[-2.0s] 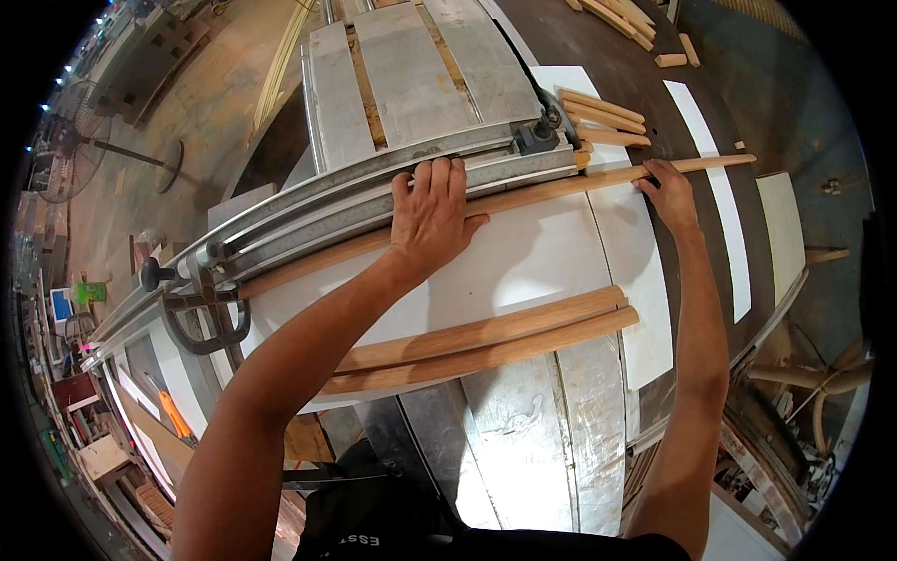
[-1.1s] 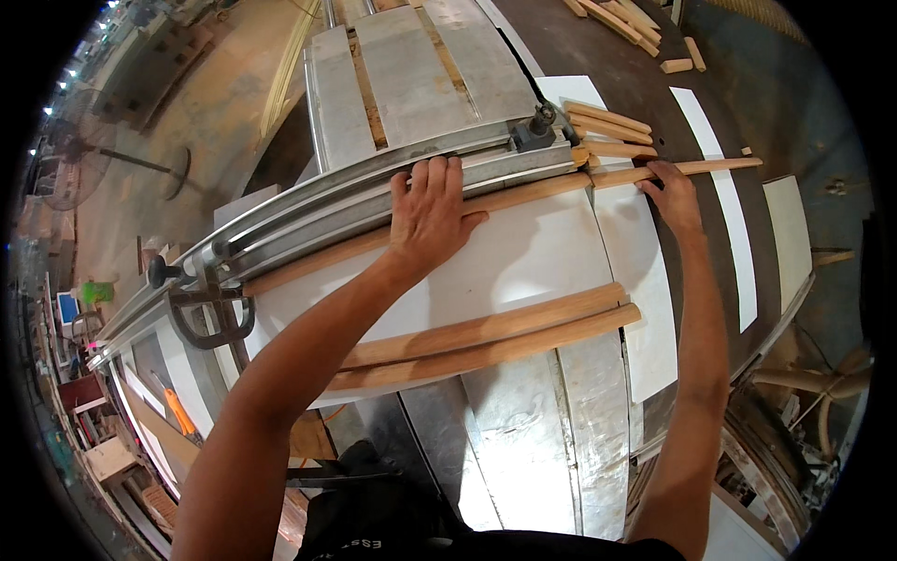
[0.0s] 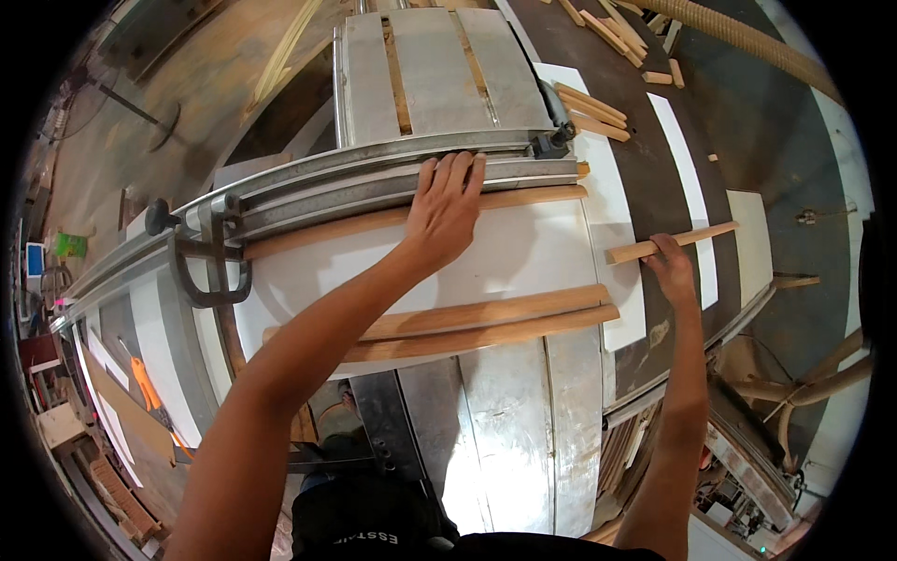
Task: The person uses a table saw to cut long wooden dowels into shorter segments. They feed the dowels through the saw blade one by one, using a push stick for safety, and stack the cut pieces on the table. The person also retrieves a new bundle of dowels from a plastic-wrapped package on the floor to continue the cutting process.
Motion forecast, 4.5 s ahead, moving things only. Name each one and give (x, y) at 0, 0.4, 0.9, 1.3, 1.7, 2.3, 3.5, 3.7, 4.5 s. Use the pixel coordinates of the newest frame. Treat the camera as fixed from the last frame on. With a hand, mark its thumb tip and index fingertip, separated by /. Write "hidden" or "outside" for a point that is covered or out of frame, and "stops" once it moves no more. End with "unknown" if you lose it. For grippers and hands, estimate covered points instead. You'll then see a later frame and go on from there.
wooden dowel: (413, 213) (413, 240) (429, 303) (446, 298) stops
wooden dowel: (673, 241) (663, 246) (497, 258) (472, 257) (454, 239) (441, 216) (461, 203) stops
sliding saw table with metal fence: (392, 180) (361, 187) (361, 187) (361, 187) (361, 187) (361, 187) (381, 172) stops
left hand: (478, 212)/(483, 165) (444, 267)/(440, 228) (418, 351)/(417, 314) (401, 277)/(404, 248) (389, 263)/(390, 237) (393, 231)/(384, 176) (388, 224)/(370, 171) stops
right hand: (648, 259)/(654, 238) (635, 257)/(647, 234) (417, 245)/(429, 235) (537, 251)/(559, 241) (535, 232)/(564, 233) (523, 205)/(527, 206) (518, 192)/(526, 201) stops

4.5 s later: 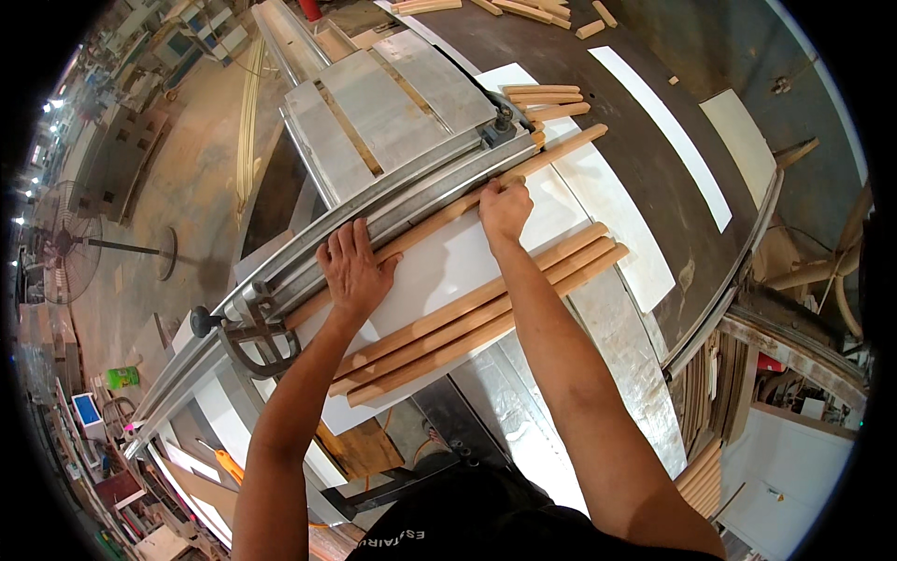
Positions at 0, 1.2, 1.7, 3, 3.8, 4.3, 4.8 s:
wooden dowel: (471, 299) (471, 299) (471, 299) (489, 324) (581, 478) stops
wooden dowel: (448, 213) (427, 225) (417, 227) (472, 329) (582, 484) (586, 494) (579, 486)
wooden dowel: (479, 316) (479, 316) (479, 316) (499, 333) (583, 481) stops
wooden dowel: (489, 331) (489, 331) (489, 331) (510, 347) (587, 492) (590, 499) (589, 507)
sliding saw table with metal fence: (371, 217) (369, 212) (360, 216) (320, 277) stops
left hand: (394, 257)/(361, 218) (391, 257)/(358, 219) (392, 252)/(357, 217) (479, 380)/(474, 341) (554, 519)/(575, 494) (557, 520)/(579, 501) (526, 534)/(524, 525)
right hand: (494, 182)/(507, 186) (491, 181)/(506, 184) (490, 175)/(502, 179) (555, 355)/(580, 343) (527, 529)/(530, 520) (533, 538)/(534, 525) (515, 559)/(531, 559)

